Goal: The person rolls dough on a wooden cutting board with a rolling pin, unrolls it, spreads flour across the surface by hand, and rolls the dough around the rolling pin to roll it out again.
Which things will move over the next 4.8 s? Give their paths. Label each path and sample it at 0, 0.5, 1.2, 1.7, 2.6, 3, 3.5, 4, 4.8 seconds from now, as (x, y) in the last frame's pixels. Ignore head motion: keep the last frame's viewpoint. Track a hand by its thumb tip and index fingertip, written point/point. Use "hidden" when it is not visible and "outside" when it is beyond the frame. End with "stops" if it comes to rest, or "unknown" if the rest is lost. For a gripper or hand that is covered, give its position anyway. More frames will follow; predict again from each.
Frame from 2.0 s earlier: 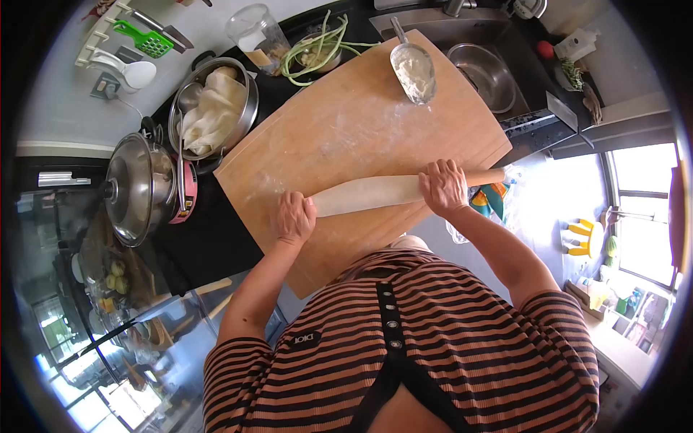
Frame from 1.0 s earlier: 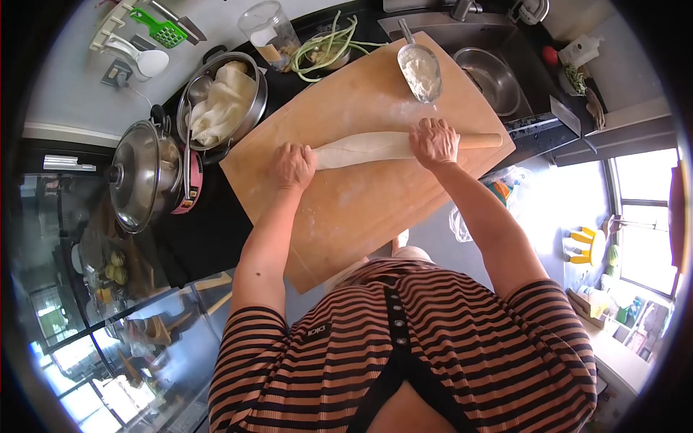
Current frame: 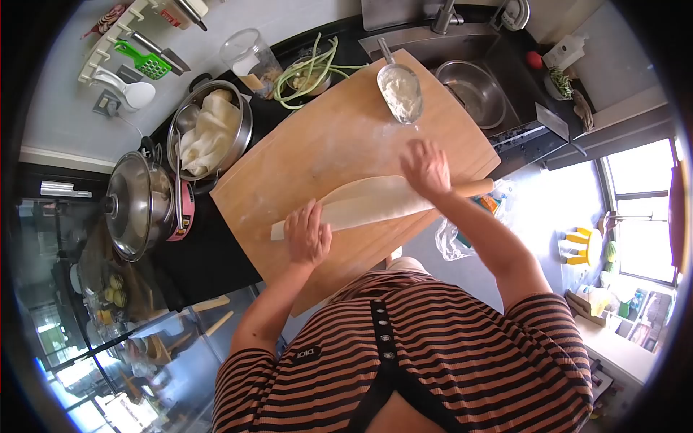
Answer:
long wooden rolling pin: (383, 200) (379, 189) (377, 189) (371, 196) (376, 212) (370, 197) (364, 186) (374, 208) (370, 175)
sheet of white dough: (366, 202) (358, 190) (358, 192) (353, 199) (356, 216) (350, 200) (346, 190) (355, 212) (350, 178)
left hand: (328, 226)/(318, 204) (317, 179)/(302, 162) (294, 193)/(289, 198) (288, 191)/(284, 194) (305, 220)/(298, 226) (301, 194)/(295, 196) (299, 182)/(295, 187) (294, 214)/(289, 217) (289, 181)/(284, 186)
right hand: (403, 158)/(411, 146) (379, 172)/(388, 146) (407, 169)/(414, 171) (392, 165)/(399, 161) (399, 193)/(408, 191) (389, 162)/(398, 159) (381, 153)/(390, 147) (407, 179)/(416, 180) (398, 156)/(410, 157)

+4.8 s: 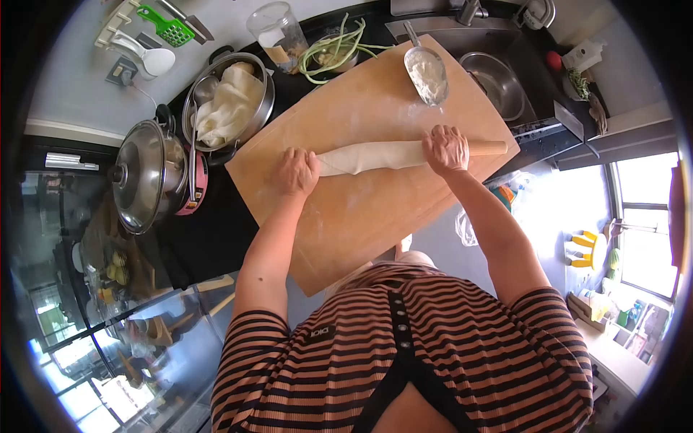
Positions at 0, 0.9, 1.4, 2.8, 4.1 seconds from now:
long wooden rolling pin: (395, 154) (394, 163) (402, 192) (406, 189) (397, 168)
sheet of white dough: (375, 156) (377, 165) (381, 195) (384, 191) (376, 172)
left hand: (312, 155)/(305, 160) (363, 147)/(358, 145) (330, 193)/(322, 199) (327, 189)/(321, 193) (313, 156)/(308, 163)
right hand: (424, 137)/(435, 139) (370, 144)/(378, 138) (419, 176)/(430, 175) (427, 164)/(436, 165) (419, 129)/(426, 131)

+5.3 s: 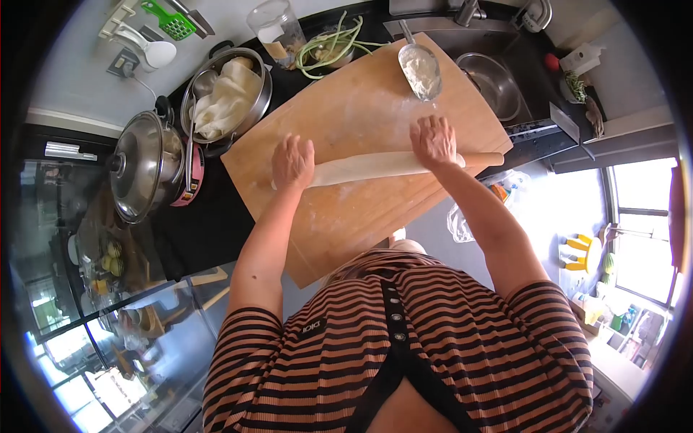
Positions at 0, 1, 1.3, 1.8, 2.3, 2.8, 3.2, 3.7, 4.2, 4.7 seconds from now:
long wooden rolling pin: (390, 163) (391, 171) (391, 174) (399, 179) (395, 197) (382, 185) (396, 202) (425, 187) (452, 178) (448, 177)
sheet of white dough: (368, 166) (368, 167) (371, 166) (372, 165) (369, 169) (354, 160) (357, 167) (358, 167) (367, 162) (364, 159)
left hand: (308, 141)/(299, 135) (331, 166)/(317, 150) (341, 165)/(332, 149) (339, 144)/(333, 145) (331, 138)/(320, 139) (293, 139)/(287, 145) (297, 152)/(293, 155) (295, 178)/(295, 181) (303, 182)/(303, 188) (288, 169)/(288, 170)
right hand: (412, 127)/(421, 127) (378, 177)/(383, 168) (384, 134)/(385, 130) (390, 185)/(388, 168) (411, 203)/(411, 182) (411, 182)/(404, 163) (402, 175)/(436, 177) (432, 155)/(459, 147) (447, 162)/(465, 149) (441, 170)/(456, 168)

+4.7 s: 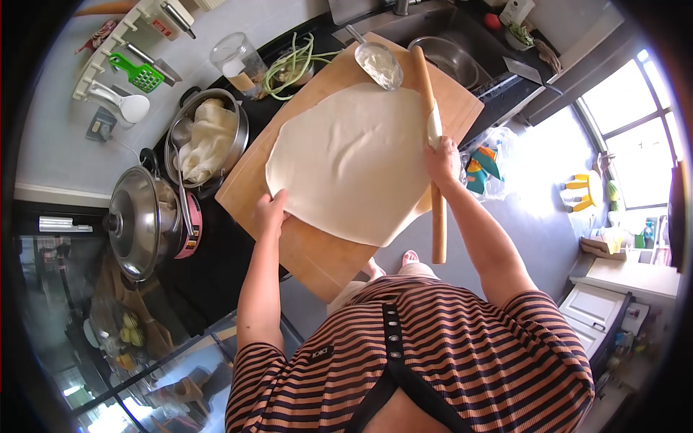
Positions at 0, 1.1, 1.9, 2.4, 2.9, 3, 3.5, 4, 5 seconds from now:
long wooden rolling pin: (435, 152) (475, 147) (479, 141) (467, 154) (477, 164) (479, 164) (488, 166) (486, 159) (467, 171)
left hand: (283, 189)/(283, 191) (380, 84)/(370, 76) (344, 108)/(343, 116) (336, 140)/(310, 131) (314, 141)/(285, 132) (352, 124)/(324, 111) (347, 147)/(324, 124) (392, 129)/(377, 103) (370, 184)/(364, 152)
right hand: (427, 146)/(439, 141) (474, 161)/(480, 151) (482, 160)/(487, 148) (467, 181)/(474, 173) (476, 192)/(484, 182) (477, 193)/(486, 182) (487, 194)/(496, 183) (486, 187)/(495, 175) (467, 203)/(476, 188)

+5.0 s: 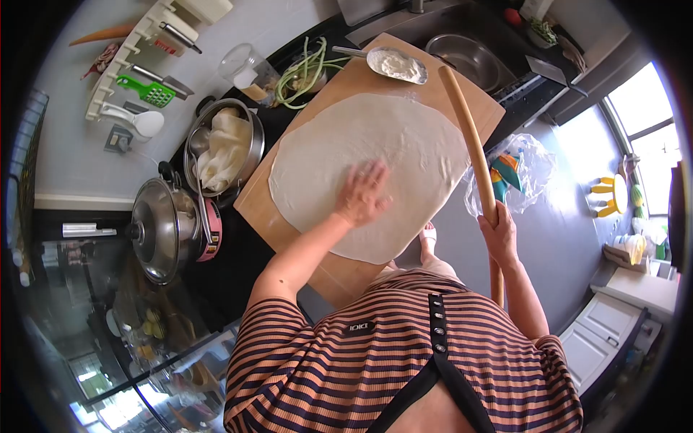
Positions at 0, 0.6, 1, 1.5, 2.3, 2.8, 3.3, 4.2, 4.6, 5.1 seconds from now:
long wooden rolling pin: (484, 184) (479, 173) (474, 159) (464, 161) (442, 127) (477, 139) (493, 148) (515, 150) (497, 149) (479, 175)
sheet of white dough: (368, 175) (368, 175) (368, 175) (366, 174) (354, 170) (359, 169) stops
left hand: (384, 196)/(378, 163) (434, 149)/(431, 121) (324, 169)/(321, 153) (284, 154)/(276, 155) (267, 185)/(263, 190) (290, 213)/(291, 217) (442, 177)/(436, 144) (403, 67)/(399, 68) (347, 186)/(341, 182) (413, 192)/(397, 158)
right hand: (482, 219)/(492, 203) (471, 205)/(482, 196) (460, 178)/(470, 169) (454, 181)/(465, 170) (441, 137)/(441, 120) (478, 165)/(485, 149) (498, 188)/(505, 173) (521, 190)/(527, 176) (499, 191)/(506, 175) (479, 218)/(488, 202)

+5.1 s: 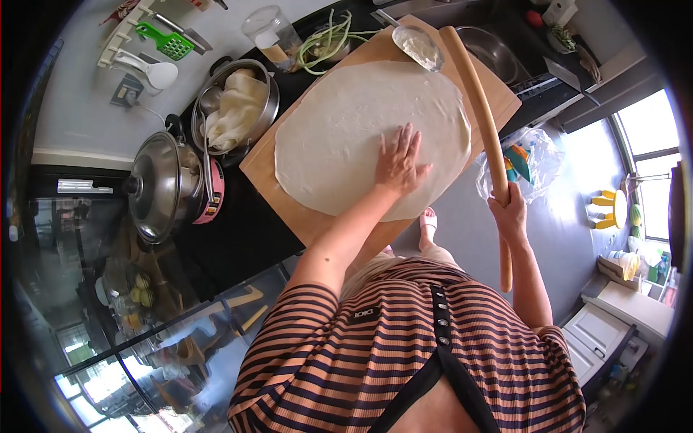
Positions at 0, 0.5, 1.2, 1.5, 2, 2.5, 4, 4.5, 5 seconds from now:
long wooden rolling pin: (495, 158) (490, 157) (519, 146) (517, 145) (519, 146) (486, 142) (385, 164) (385, 152) (385, 152)
left hand: (428, 167)/(415, 132) (321, 171)/(288, 157) (391, 167)/(378, 136) (403, 102)/(377, 82) (421, 141)/(413, 110) (385, 185)/(374, 154) (361, 172)/(360, 154) (385, 225)/(384, 202) (375, 218)/(375, 210)
right hand: (492, 200)/(501, 185) (486, 203)/(495, 188) (517, 191)/(526, 177) (517, 188)/(526, 174) (519, 190)/(527, 175) (493, 186)/(501, 170) (438, 188)/(443, 186) (409, 217)/(412, 203) (409, 219)/(409, 213)

